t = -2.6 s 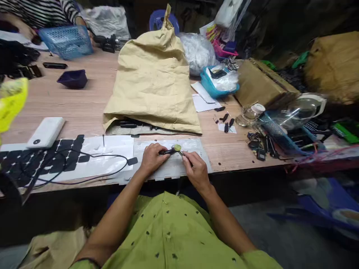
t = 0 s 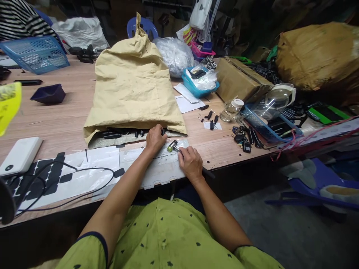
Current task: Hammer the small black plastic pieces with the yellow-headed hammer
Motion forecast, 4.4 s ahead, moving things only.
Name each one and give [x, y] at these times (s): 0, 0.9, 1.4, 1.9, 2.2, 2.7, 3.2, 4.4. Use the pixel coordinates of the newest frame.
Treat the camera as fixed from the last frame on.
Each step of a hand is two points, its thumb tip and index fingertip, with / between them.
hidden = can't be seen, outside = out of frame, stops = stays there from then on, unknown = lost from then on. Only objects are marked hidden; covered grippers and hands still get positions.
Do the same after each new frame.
yellow-headed hammer: [176, 149] [179, 149] [173, 156] [167, 158] [181, 148] stops
small black plastic piece: [163, 132] [161, 154] [160, 155] [159, 155] [162, 154] [160, 151] [171, 189] hidden
left hand: [164, 135]/[163, 131] [158, 157]/[160, 154] [159, 157]/[162, 154] [160, 157]/[162, 155] [159, 156]/[162, 153] [154, 152]/[157, 156] [166, 193]/[167, 189] [146, 134]/[145, 132]
right hand: [180, 152]/[178, 149] [183, 152]/[179, 149] [175, 159]/[170, 156] [170, 161]/[165, 159] [185, 151]/[181, 149] [185, 152]/[182, 150] stops

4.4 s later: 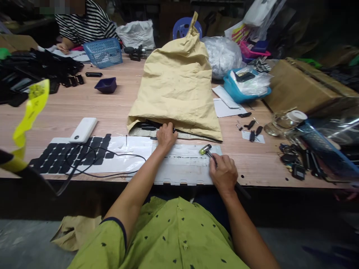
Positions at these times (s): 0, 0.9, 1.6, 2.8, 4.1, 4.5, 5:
yellow-headed hammer: [209, 153] [206, 152] [199, 160] [207, 152] [204, 152] stops
left hand: [174, 131]/[172, 128] [180, 162]/[180, 159] [183, 160]/[184, 157] [183, 155]/[184, 157] [181, 169]/[182, 165] [171, 127]/[167, 125] [173, 148]/[175, 145]
right hand: [212, 158]/[210, 155] [210, 157]/[208, 153] [201, 166]/[195, 161] [211, 156]/[207, 152] [208, 156]/[205, 151] stops

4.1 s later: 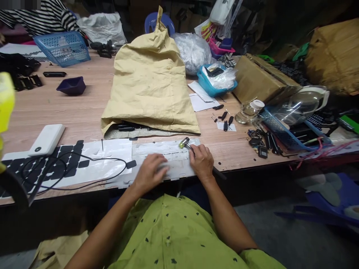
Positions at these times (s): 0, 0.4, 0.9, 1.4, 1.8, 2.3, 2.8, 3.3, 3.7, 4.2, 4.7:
yellow-headed hammer: [187, 146] [186, 146] [186, 146] [187, 149] [182, 154] [182, 152] [188, 146] [188, 145] [188, 144] stops
small black plastic piece: hidden hidden [157, 145] [170, 154] [169, 154] [170, 154] [167, 146] [176, 183] hidden hidden hidden
left hand: [167, 166]/[168, 162] [153, 127]/[149, 125] [157, 148]/[159, 144] [169, 155]/[171, 152] [169, 156]/[171, 153] [170, 156]/[172, 153] [163, 146]/[166, 155] [171, 182]/[171, 184] [170, 190]/[171, 182] [131, 132]/[133, 128] [165, 147]/[166, 147]
right hand: [191, 150]/[188, 146] [191, 150]/[188, 146] [190, 150]/[188, 147] [191, 153]/[186, 149] [186, 158]/[181, 154] [186, 156]/[180, 153] [192, 149]/[190, 146] [192, 148]/[189, 146] [192, 148]/[189, 146] [191, 148]/[188, 146] [189, 146]/[188, 146]

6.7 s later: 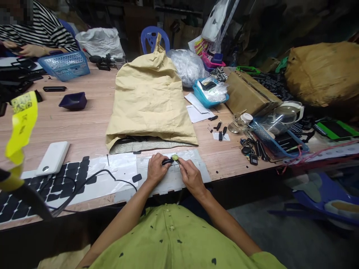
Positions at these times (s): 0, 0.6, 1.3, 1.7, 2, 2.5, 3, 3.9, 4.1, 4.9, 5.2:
yellow-headed hammer: [178, 161] [180, 159] [187, 152] [186, 152] [186, 152] [186, 152] [187, 152] [180, 159] [174, 161] [187, 150] [187, 150]
small black plastic piece: [167, 161] [170, 161] [172, 197] hidden hidden hidden hidden hidden hidden hidden hidden
small black plastic piece: hidden hidden hidden hidden hidden [150, 147] [169, 159] [169, 159] [167, 159] [172, 156] [173, 161]
left hand: [168, 163]/[169, 160] [169, 163]/[170, 160] [170, 200]/[175, 197] [172, 184]/[173, 179] [138, 137]/[137, 139] [151, 150]/[150, 150] [167, 162]/[169, 159] [169, 161]/[172, 159] [169, 162]/[171, 160] [167, 157]/[169, 159] [170, 163]/[171, 164]
right hand: [181, 165]/[175, 157] [183, 163]/[177, 156] [190, 156]/[188, 151] [189, 156]/[187, 152] [189, 156]/[187, 152] [189, 156]/[187, 152] [189, 155]/[187, 151] [182, 163]/[177, 157] [178, 164]/[172, 159] [190, 154]/[188, 149] [190, 153]/[187, 149]

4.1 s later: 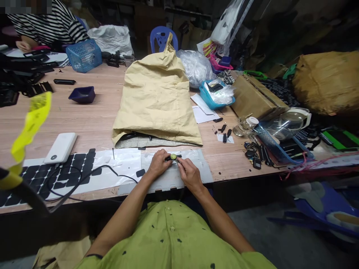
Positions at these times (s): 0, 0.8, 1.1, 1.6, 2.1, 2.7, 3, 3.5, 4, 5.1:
yellow-headed hammer: [177, 160] [190, 151] [189, 150] [189, 149] [189, 149] [189, 150] [189, 150] [183, 156] [176, 157] [186, 150]
left hand: [171, 160]/[173, 159] [170, 155]/[172, 158] [172, 161]/[173, 162] [170, 202]/[176, 195] [148, 134]/[144, 134] [165, 159]/[166, 158] [169, 158]/[170, 155] [170, 158]/[171, 156] [170, 158]/[171, 157] [167, 153]/[167, 159]
right hand: [180, 163]/[174, 158] [192, 154]/[190, 149] [192, 153]/[190, 149] [191, 154]/[190, 149] [191, 153]/[189, 148] [192, 153]/[189, 149] [191, 153]/[189, 148] [184, 160]/[179, 155] [179, 161]/[174, 155] [189, 154]/[186, 149]

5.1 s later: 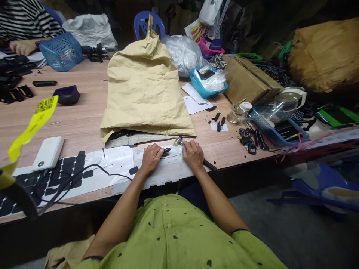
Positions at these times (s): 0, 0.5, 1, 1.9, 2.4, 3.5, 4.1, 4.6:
yellow-headed hammer: [181, 143] [181, 142] [181, 143] [181, 144] [182, 144] [173, 154] [182, 147] [182, 146]
left hand: [162, 149]/[163, 154] [167, 191]/[170, 188] [138, 136]/[138, 134] [163, 154]/[164, 151] [166, 153]/[166, 151] [167, 154]/[168, 152] [167, 155]/[169, 152] [173, 191]/[176, 187]
right hand: [184, 147]/[181, 143] [183, 146]/[181, 142] [184, 146]/[181, 142] [183, 146]/[181, 142] [184, 147]/[181, 142] [176, 157]/[170, 152] [186, 149]/[181, 145] [184, 149]/[181, 145]

